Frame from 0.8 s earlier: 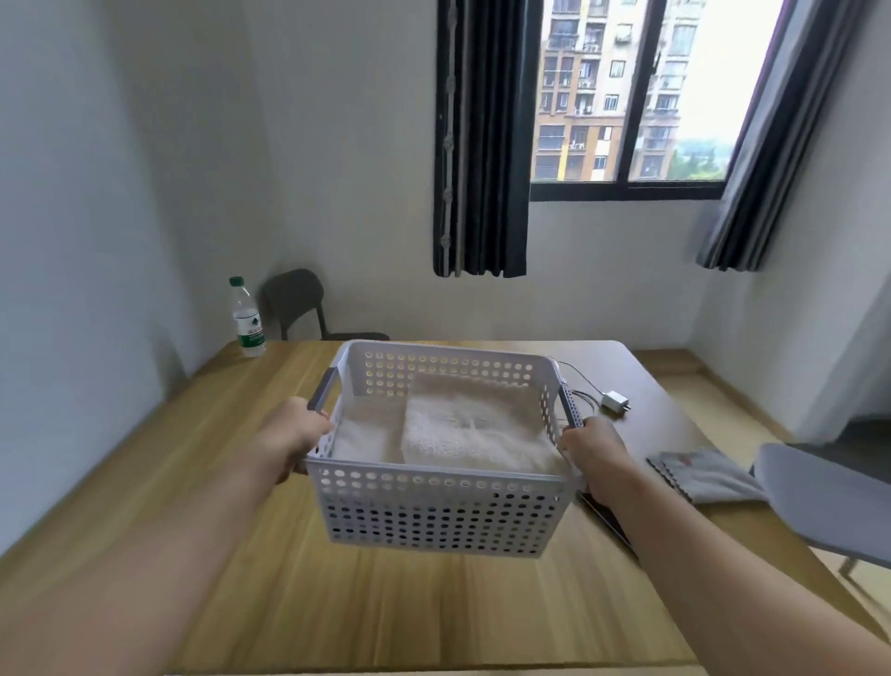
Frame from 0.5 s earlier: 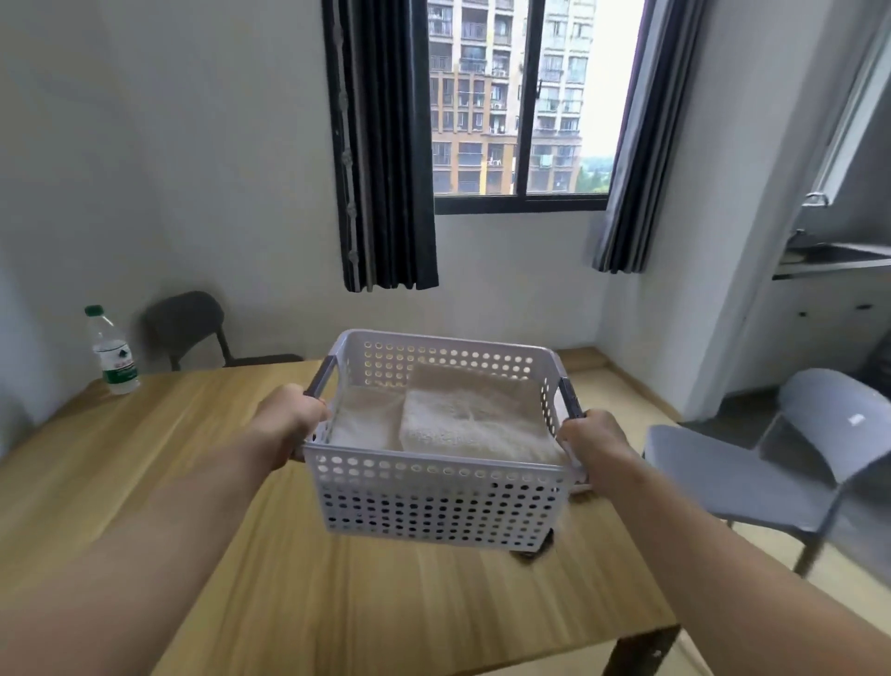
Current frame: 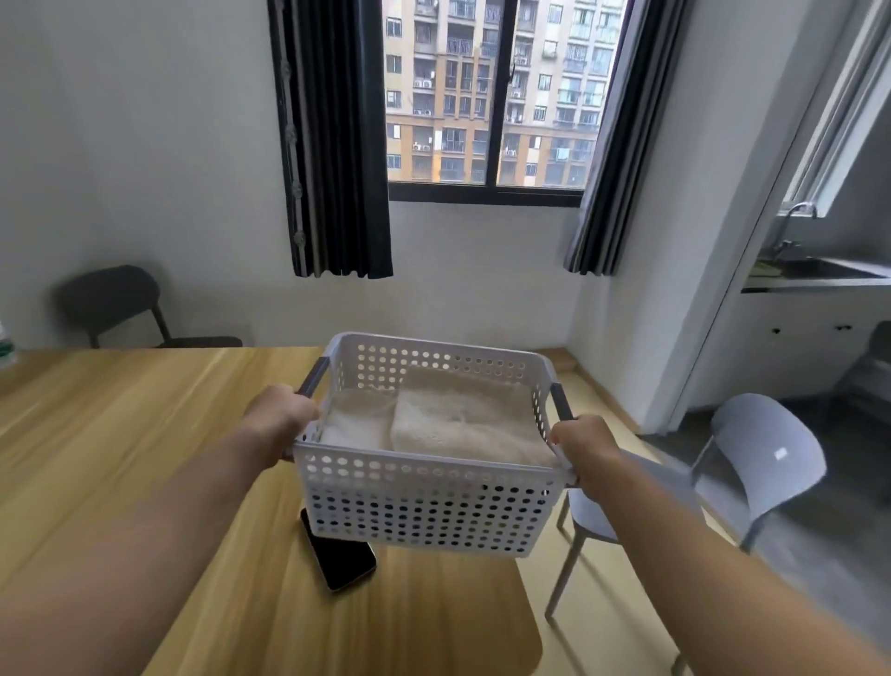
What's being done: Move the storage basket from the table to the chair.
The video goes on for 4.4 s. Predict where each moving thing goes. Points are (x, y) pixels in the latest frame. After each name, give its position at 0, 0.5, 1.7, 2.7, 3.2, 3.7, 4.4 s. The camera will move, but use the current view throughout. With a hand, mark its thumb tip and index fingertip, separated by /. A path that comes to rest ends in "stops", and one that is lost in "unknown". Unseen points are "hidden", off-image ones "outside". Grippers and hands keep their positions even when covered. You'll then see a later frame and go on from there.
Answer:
white perforated storage basket with folded towels: (433, 445) (515, 417) (486, 306) (385, 278) (324, 270) (271, 273) (186, 306)
left hand: (308, 415)/(309, 417) (410, 391)/(413, 395) (433, 298)/(432, 302) (350, 279)/(348, 282) (293, 274)/(294, 277) (244, 280)/(249, 277) (163, 318)/(156, 327)
right hand: (553, 437)/(551, 434) (614, 413)/(610, 413) (531, 296)/(527, 297) (408, 264)/(404, 267) (342, 257)/(341, 258) (285, 262)/(281, 267) (209, 291)/(211, 296)

